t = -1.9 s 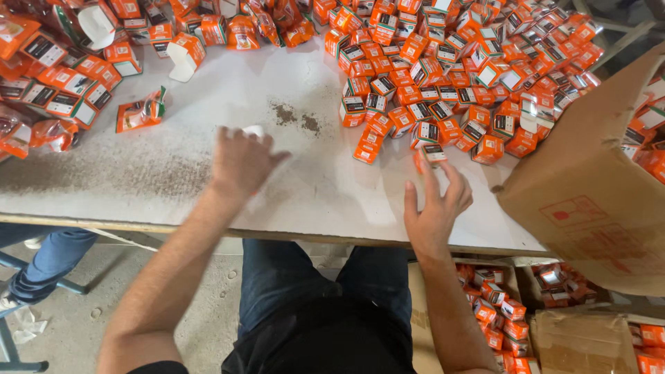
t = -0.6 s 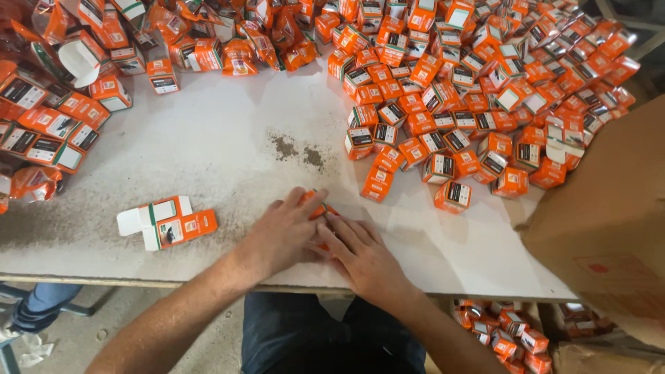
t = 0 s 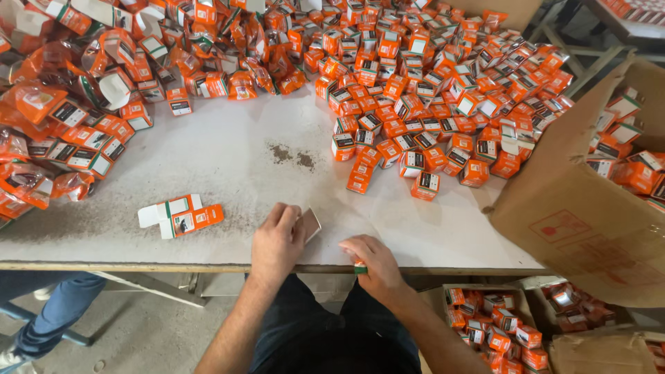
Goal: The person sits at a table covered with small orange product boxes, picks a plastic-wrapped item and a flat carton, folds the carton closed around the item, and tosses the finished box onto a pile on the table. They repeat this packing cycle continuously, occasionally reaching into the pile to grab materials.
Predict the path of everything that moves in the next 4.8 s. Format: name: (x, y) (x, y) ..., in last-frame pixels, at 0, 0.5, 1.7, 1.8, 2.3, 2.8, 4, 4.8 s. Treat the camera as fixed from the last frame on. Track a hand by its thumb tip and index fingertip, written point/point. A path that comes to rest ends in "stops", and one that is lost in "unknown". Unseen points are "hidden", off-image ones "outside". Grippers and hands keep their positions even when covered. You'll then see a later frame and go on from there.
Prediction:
small orange carton: (308, 225) (331, 238) (340, 234) (340, 232) (339, 230) (344, 228) (346, 234) (348, 170)
orange plastic-wrapped item: (359, 265) hidden (347, 239) (349, 234) (344, 237) (345, 230) hidden hidden
small orange carton: (179, 101) (179, 101) (179, 101) (179, 101) (179, 101) (179, 101) (179, 101) (247, 109)
left hand: (301, 222)/(299, 213) (324, 243)/(317, 238) (339, 258)/(336, 218) (339, 257)/(337, 219) (342, 255)/(330, 224) (337, 252)/(338, 235) (331, 259)/(336, 241) (254, 120)/(253, 77)
right hand: (355, 257)/(343, 242) (343, 233)/(345, 229) (352, 249)/(343, 225) (352, 245)/(350, 222) (345, 247)/(342, 225) (344, 249)/(356, 215) (359, 253)/(349, 237) (375, 256)/(375, 242)

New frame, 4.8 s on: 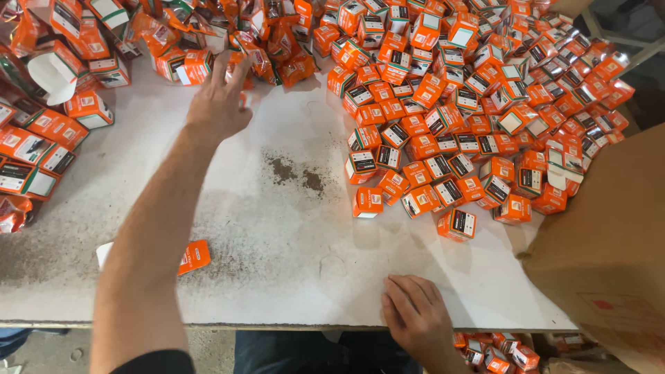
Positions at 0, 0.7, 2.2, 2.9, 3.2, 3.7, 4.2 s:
small orange carton: (239, 100) (295, 254) (344, 294) (339, 274) (339, 278) (337, 285) (353, 288)
orange plastic-wrapped item: (237, 69) (321, 256) hidden (365, 320) (356, 319) (346, 310) (365, 320)
left hand: (247, 110)/(247, 55) (297, 258)/(306, 221) (342, 311)/(327, 292) (341, 294)/(336, 257) (346, 297)/(335, 263) (345, 299)/(313, 274) (345, 304)/(345, 293)
right hand: (386, 295)/(389, 281) (320, 257)/(315, 211) (354, 265)/(356, 251) (358, 309)/(339, 293) (345, 287)/(346, 277) (339, 274)/(340, 268) (363, 293)/(364, 271)

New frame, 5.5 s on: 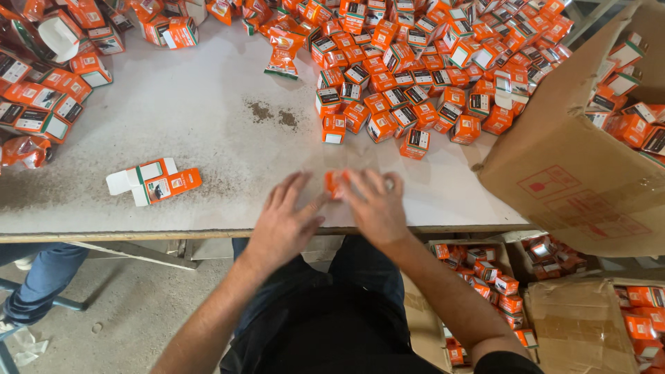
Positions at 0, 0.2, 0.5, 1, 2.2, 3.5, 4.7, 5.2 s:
small orange carton: (338, 184) (386, 146) (379, 145) stops
orange plastic-wrapped item: (284, 52) (284, 52) (280, 37) (216, 70) (344, 201) hidden hidden (328, 199)
small orange carton: (180, 33) (180, 33) (180, 33) (191, 38) (306, 158) (332, 210) (321, 199) (328, 197)
small orange carton: hidden hidden (156, 30) (168, 36) (108, 44) stops
left hand: (318, 223)/(324, 195) (290, 119)/(279, 87) (311, 62)/(300, 36) (219, 71)/(217, 51) (293, 166)/(292, 150) (308, 242)/(322, 224) (324, 224)/(322, 181) (331, 222)/(329, 190)
right hand: (353, 200)/(340, 175) (371, 166)/(381, 137) (354, 207)/(355, 189) (350, 210)/(351, 196) (345, 199)/(349, 196) (345, 208)/(348, 206) (318, 215)/(325, 192) (340, 207)/(334, 191)

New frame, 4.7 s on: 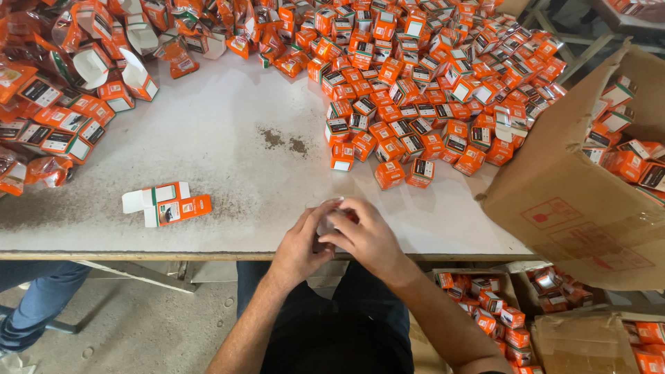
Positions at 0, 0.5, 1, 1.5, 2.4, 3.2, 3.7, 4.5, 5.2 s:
small orange carton: (329, 223) (336, 221) (337, 218) (337, 217) (336, 225) (401, 171) stops
small orange carton: (138, 78) (138, 78) (138, 78) (138, 78) (138, 78) (138, 78) (168, 35) (293, 203) (285, 221)
orange plastic-wrapped item: (180, 60) (180, 60) (180, 60) (180, 60) (180, 60) (180, 60) (188, 58) (294, 182) (336, 221)
left hand: (330, 249)/(329, 206) (337, 246)/(336, 214) (335, 243)/(334, 216) (335, 240)/(336, 224) (328, 242)/(321, 219) (195, 94)/(163, 62) (206, 74)/(199, 59) (274, 229)/(287, 215) (283, 232)/(271, 206)
right hand: (325, 240)/(333, 217) (346, 231)/(341, 216) (342, 234)/(344, 217) (346, 231)/(343, 212) (340, 233)/(333, 219) (365, 207)/(366, 184) (362, 242)/(362, 224) (331, 201)/(324, 175) (324, 222)/(322, 206)

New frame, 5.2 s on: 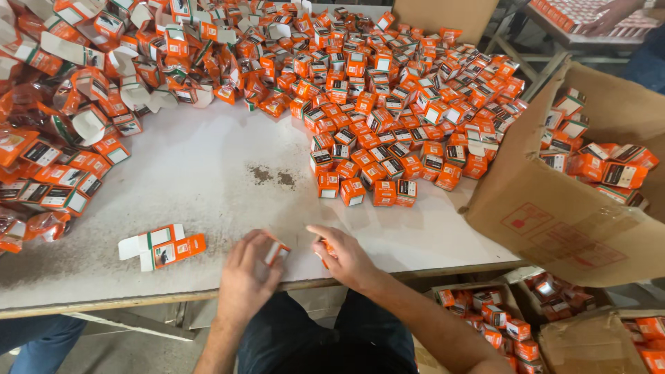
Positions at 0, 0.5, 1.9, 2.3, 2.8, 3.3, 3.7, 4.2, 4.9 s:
small orange carton: (274, 250) (323, 254) (323, 249) (323, 252) (323, 251) (325, 247) (326, 255) (326, 257) (346, 202)
orange plastic-wrapped item: (327, 247) (349, 246) (326, 252) (322, 260) hidden hidden hidden hidden hidden
left hand: (278, 263)/(264, 239) (307, 270)/(314, 252) (329, 274)/(320, 246) (330, 272)/(320, 246) (325, 273)/(323, 252) (327, 271)/(320, 257) (328, 271)/(309, 256) (331, 274)/(313, 252) (304, 226)/(309, 195)
right hand: (317, 250)/(314, 234) (333, 243)/(341, 220) (327, 269)/(328, 239) (322, 256)/(324, 247) (322, 283)/(329, 238) (341, 262)/(341, 239) (337, 270)/(327, 249) (332, 262)/(329, 250) (353, 215)/(352, 194)

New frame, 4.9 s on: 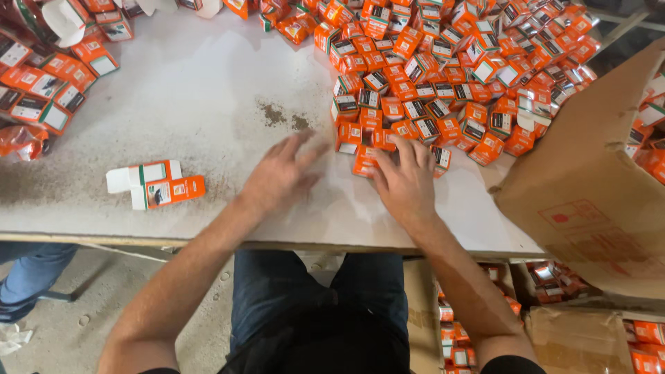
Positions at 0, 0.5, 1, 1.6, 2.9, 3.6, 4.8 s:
orange plastic-wrapped item: hidden hidden hidden (206, 104) (220, 96) stops
orange plastic-wrapped item: hidden hidden hidden (261, 138) (288, 138) stops
small orange carton: hidden hidden hidden hidden outside (312, 175) (325, 212)
orange packaged item: hidden hidden hidden hidden hidden (345, 155) (358, 210)
left hand: (315, 180)/(326, 146) (286, 22)/outside (279, 31)/outside (269, 108)/(271, 94) (288, 16)/outside (312, 194)/(316, 167) (303, 232)/(313, 205)
right hand: (371, 176)/(374, 152) (361, 240)/(367, 226) (372, 265)/(369, 257) (360, 238)/(362, 227) (329, 250)/(327, 241) (329, 173)/(345, 126) (342, 206)/(346, 186)

